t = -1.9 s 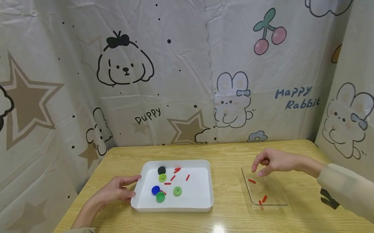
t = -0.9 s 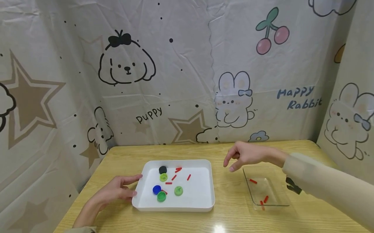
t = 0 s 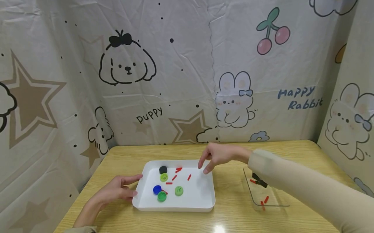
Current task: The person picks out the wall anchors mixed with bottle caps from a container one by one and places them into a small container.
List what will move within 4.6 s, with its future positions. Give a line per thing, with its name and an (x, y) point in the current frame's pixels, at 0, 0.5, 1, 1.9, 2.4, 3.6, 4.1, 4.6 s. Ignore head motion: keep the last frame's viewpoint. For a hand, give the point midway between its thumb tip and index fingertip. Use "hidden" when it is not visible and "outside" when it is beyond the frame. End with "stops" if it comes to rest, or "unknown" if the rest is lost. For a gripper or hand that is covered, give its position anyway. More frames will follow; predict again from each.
right hand: (201, 170) (197, 174) (195, 177) (190, 177) (188, 176) stops

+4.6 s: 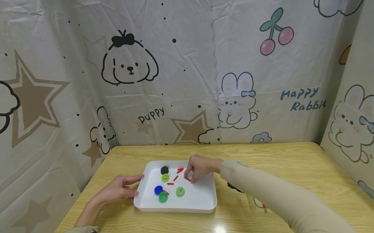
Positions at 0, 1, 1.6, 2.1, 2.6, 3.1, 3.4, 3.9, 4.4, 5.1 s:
red wall anchor: (189, 179) (195, 176) (209, 170) (222, 168) (238, 168) (254, 170) (258, 173) (260, 178) (254, 187) (254, 187)
right hand: (188, 178) (195, 176) (208, 171) (220, 168) (236, 168) (252, 171) (255, 173) (259, 178) (260, 181) (237, 172)

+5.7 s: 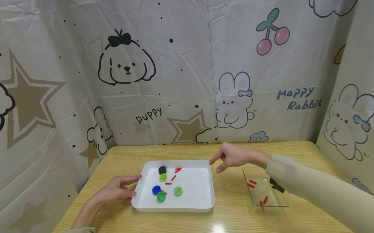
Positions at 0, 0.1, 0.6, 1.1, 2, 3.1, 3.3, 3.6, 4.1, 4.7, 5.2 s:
right hand: (212, 168) (209, 168) (196, 167) (185, 169) (175, 174) (174, 177) stops

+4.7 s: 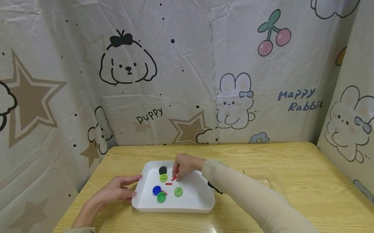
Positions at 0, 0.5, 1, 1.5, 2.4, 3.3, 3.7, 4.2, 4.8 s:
red wall anchor: (174, 179) (174, 180) (174, 181) (177, 179) (190, 173) (211, 167) (221, 168) (235, 170) (255, 178)
right hand: (175, 177) (175, 178) (177, 178) (178, 177) (191, 172) (213, 166) (222, 167) (235, 170) (255, 177)

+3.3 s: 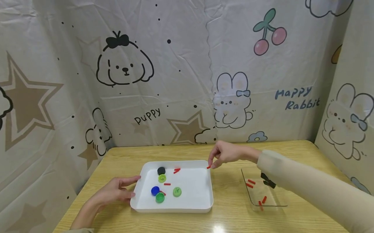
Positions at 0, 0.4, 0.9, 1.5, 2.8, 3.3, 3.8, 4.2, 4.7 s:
red wall anchor: (209, 167) (219, 167) (232, 169) (252, 177) (254, 192) stops
right hand: (210, 166) (220, 166) (233, 170) (252, 176) (255, 177) (236, 177) (209, 175) (191, 176) (177, 179)

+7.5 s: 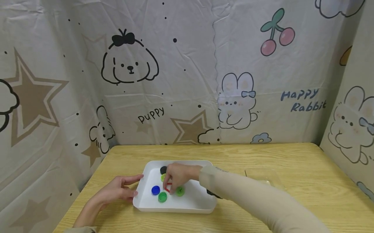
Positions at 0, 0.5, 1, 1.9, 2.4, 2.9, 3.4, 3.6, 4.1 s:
red wall anchor: (167, 190) (167, 191) (165, 191) (176, 182) (186, 178) (199, 176) (213, 176) (218, 177) (232, 177)
right hand: (167, 189) (168, 189) (166, 190) (176, 181) (186, 178) (198, 176) (212, 176) (217, 176) (230, 178)

